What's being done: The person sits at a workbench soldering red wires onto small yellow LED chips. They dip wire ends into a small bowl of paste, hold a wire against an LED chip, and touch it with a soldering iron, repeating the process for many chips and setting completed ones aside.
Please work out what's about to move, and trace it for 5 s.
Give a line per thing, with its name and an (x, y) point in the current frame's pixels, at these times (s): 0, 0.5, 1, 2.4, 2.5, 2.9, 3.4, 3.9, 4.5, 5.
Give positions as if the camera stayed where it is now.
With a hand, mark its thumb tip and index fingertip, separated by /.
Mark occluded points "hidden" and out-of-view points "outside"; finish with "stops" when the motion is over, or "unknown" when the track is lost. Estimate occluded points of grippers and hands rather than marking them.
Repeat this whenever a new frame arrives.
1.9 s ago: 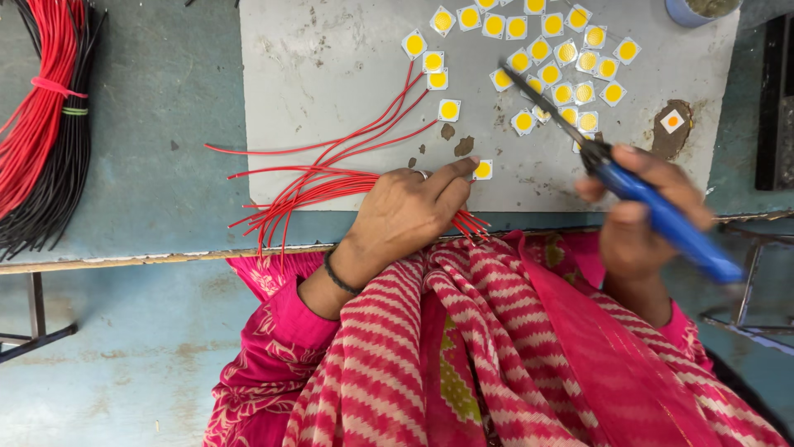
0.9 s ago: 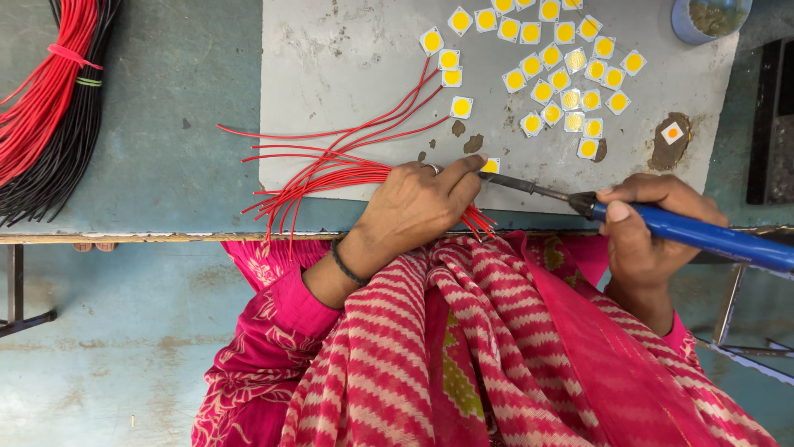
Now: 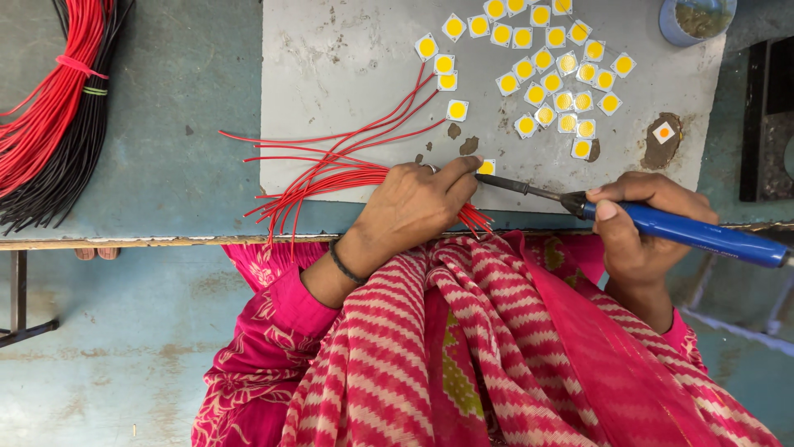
blue soldering iron: (620, 214) (627, 216) (622, 218) (629, 213) (638, 209) (599, 108) (561, 115) (553, 122) (543, 142) (533, 154)
small bunch of loose red wires: (354, 176) (354, 176) (354, 177) (356, 178) (355, 178) (351, 176) (347, 177) (335, 171) (346, 174) (349, 173)
yellow LED chip: (486, 168) (486, 168) (486, 168) (486, 168) (486, 168) (489, 165) (487, 139) (486, 154) stops
yellow LED chip: hidden hidden hidden hidden hidden hidden (512, 158) (505, 163) (498, 179) (490, 187)
left hand: (454, 196)/(458, 186) (453, 195)/(459, 181) (453, 196)/(460, 183) (457, 194)/(461, 182) (456, 194)/(460, 182) (455, 199)/(467, 170) (449, 171)/(457, 149) (429, 162)/(441, 137) (460, 211)/(461, 192) (458, 216)/(465, 195)
right hand: (603, 199)/(602, 195) (615, 206)/(616, 196) (602, 206)/(602, 198) (626, 201)/(624, 194) (642, 195)/(635, 191) (557, 149)/(582, 114) (512, 170)/(545, 136) (510, 175)/(537, 146) (506, 191)/(531, 163) (495, 199)/(520, 175)

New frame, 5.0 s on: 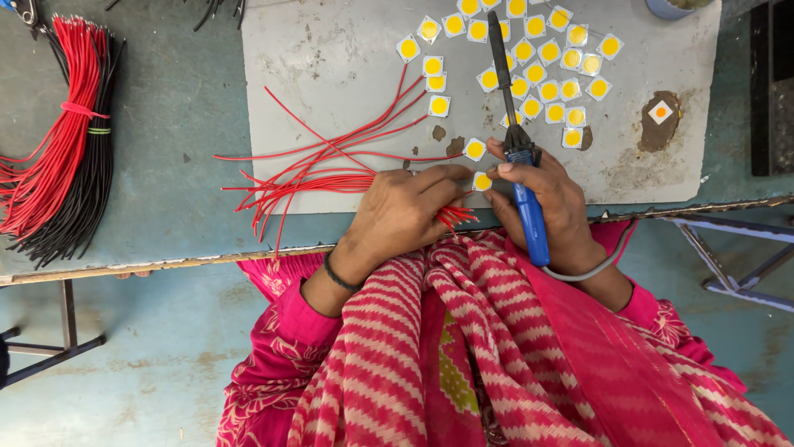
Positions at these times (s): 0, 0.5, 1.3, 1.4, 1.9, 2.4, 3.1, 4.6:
blue soldering iron: (519, 145) (558, 152) (615, 216) (614, 216) (622, 230) (612, 221) (644, 206) (529, 109)
yellow LED chip: (481, 181) (479, 183) (479, 183) (479, 183) (479, 183) (479, 183) (479, 179) (448, 106)
yellow LED chip: (510, 120) (510, 120) (510, 120) (510, 120) (510, 120) (510, 120) (510, 120) (497, 154)
left hand: (452, 213)/(456, 192) (450, 211)/(459, 187) (453, 207)/(456, 190) (452, 207)/(455, 190) (461, 205)/(459, 188) (459, 206)/(459, 187) (458, 206)/(458, 185) (453, 178)/(452, 160)
right hand: (487, 192)/(505, 168) (540, 186)/(562, 151) (597, 202)/(595, 204) (596, 202)/(593, 202) (595, 218)/(598, 208) (586, 210)/(587, 200) (635, 196)/(630, 191) (493, 167)/(514, 138)

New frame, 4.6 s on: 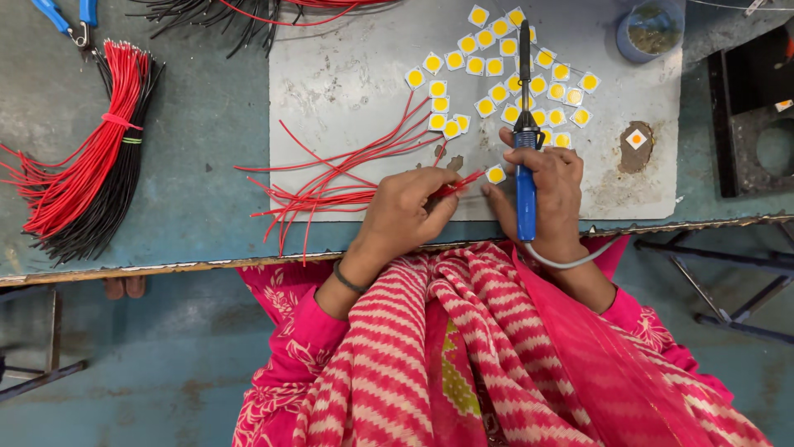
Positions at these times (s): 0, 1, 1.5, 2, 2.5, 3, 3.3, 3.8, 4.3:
blue soldering iron: (526, 134) (516, 151) (634, 198) (604, 219) (583, 232) (597, 223) (591, 225) (629, 212) (552, 114)
yellow LED chip: (496, 175) (479, 189) (479, 188) (479, 188) (479, 188) (479, 188) (479, 188) (477, 188) (480, 163)
yellow LED chip: (511, 114) (511, 114) (511, 114) (511, 114) (511, 114) (511, 114) (511, 114) (511, 114) (520, 130)
left hand: (455, 196)/(454, 180) (461, 219)/(463, 190) (462, 217)/(467, 184) (465, 215)/(468, 184) (464, 216)/(464, 191) (465, 219)/(468, 186) (466, 218)/(467, 187) (466, 214)/(463, 191) (461, 196)/(458, 183)
right hand: (492, 188)/(512, 160) (486, 193)/(503, 173) (671, 211)/(673, 179) (594, 200)/(590, 198) (554, 217)/(561, 214) (576, 209)/(577, 205) (566, 210)/(569, 205) (609, 195)/(608, 190) (537, 152)/(544, 130)

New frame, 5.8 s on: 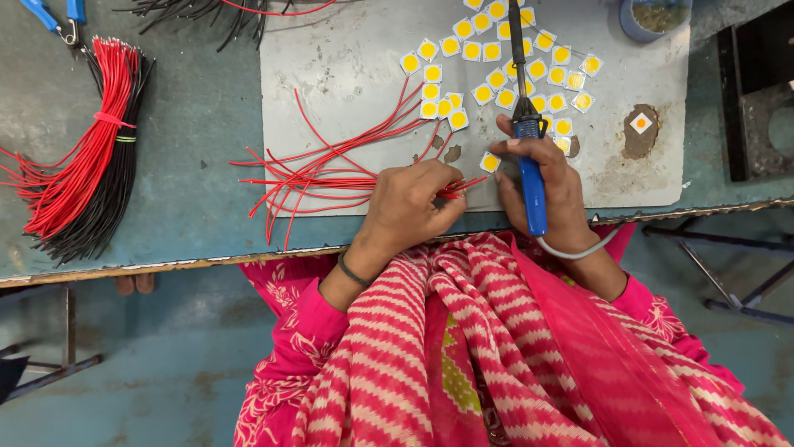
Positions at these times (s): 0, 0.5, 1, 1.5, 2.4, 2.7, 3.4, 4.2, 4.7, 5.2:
blue soldering iron: (526, 122) (520, 122) (513, 128) (639, 192) (592, 212) (632, 195) (613, 194) (610, 92) (549, 114) (550, 107)
yellow LED chip: (490, 163) (485, 165) (482, 168) (484, 166) (484, 166) (484, 166) (484, 166) (486, 165) (476, 118) (473, 124)
yellow LED chip: (505, 98) (505, 98) (505, 98) (505, 98) (505, 98) (505, 98) (505, 98) (505, 98) (501, 154) (503, 157)
left hand: (462, 194)/(455, 181) (460, 194)/(456, 179) (461, 195)/(469, 170) (461, 187)/(466, 169) (467, 193)/(470, 170) (464, 192)/(471, 166) (466, 192)/(470, 171) (467, 191)/(472, 166) (457, 159)/(454, 141) (455, 166)/(458, 148)
right hand: (498, 175)/(516, 146) (497, 177)/(509, 146) (496, 178)/(505, 151) (652, 185)/(661, 167) (571, 203)/(578, 196) (614, 185)/(611, 182) (594, 187)/(592, 181) (588, 111)/(599, 82) (533, 152)/(543, 123) (513, 157)/(540, 117)

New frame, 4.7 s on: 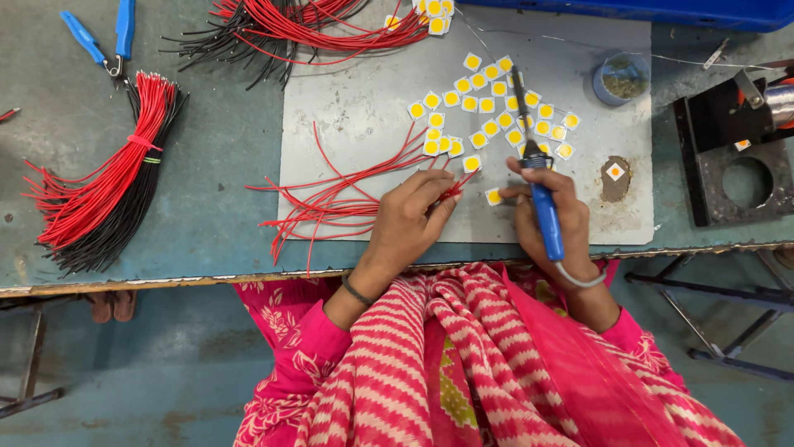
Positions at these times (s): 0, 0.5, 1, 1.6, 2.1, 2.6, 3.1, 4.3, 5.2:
blue soldering iron: (535, 164) (536, 158) (511, 169) (505, 175) (580, 192) (603, 242) (594, 243) (606, 245) (621, 227)
yellow LED chip: (494, 196) (495, 198) (486, 202) (478, 211) (479, 212) (479, 212) (479, 212) (479, 212) (424, 148)
left hand: (454, 199)/(451, 183) (452, 205)/(455, 189) (462, 219)/(464, 212) (459, 225)/(458, 217) (457, 227)/(460, 218) (457, 227)/(464, 218) (457, 227)/(463, 218) (458, 228)/(465, 217) (445, 194)/(435, 175)
right hand: (522, 196)/(530, 171) (504, 200)/(527, 166) (490, 214)/(504, 184) (482, 221)/(498, 192) (575, 220)/(592, 184) (591, 233)/(594, 232) (572, 234)/(577, 229) (582, 236)/(586, 233) (620, 216)/(617, 215)

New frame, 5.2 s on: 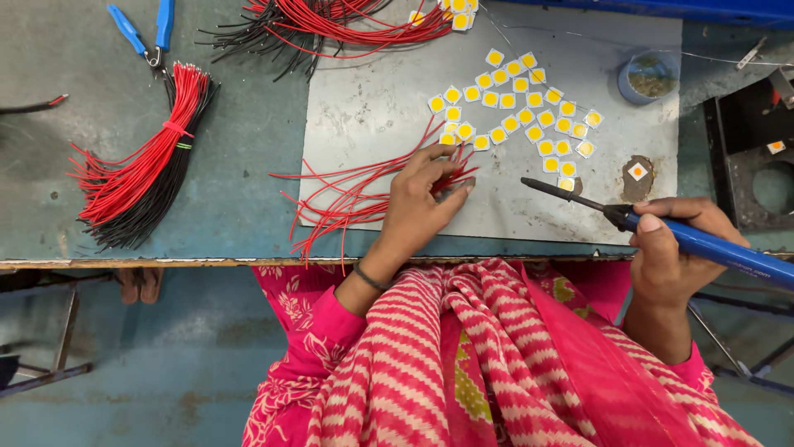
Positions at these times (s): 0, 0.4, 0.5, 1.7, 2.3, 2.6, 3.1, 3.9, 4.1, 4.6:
blue soldering iron: (651, 227) (646, 224) (645, 224) (605, 143) (571, 171) (561, 162) (537, 165) (612, 204) (643, 238) (613, 235)
small bunch of loose red wires: (366, 202) (356, 195) (350, 198) (364, 207) (376, 209) (375, 208) (375, 205) (380, 201) stops
yellow LED chip: (566, 185) (566, 185) (566, 185) (566, 185) (528, 191) (524, 188) (498, 194) (500, 202) stops
left hand: (467, 188)/(457, 169) (448, 176)/(448, 164) (439, 165)/(441, 152) (469, 183)/(466, 172) (476, 203)/(470, 194) (479, 204)/(474, 198) (477, 213)/(475, 203) (482, 228)/(490, 195) stops
right hand: (652, 215)/(648, 215) (646, 214)/(644, 213) (643, 213)/(642, 214) (570, 175)/(597, 149) (550, 202)/(564, 176) (527, 202)/(548, 174) (505, 208)/(528, 182) (611, 215)/(622, 194) (647, 227)/(643, 221) (598, 219)/(597, 223)

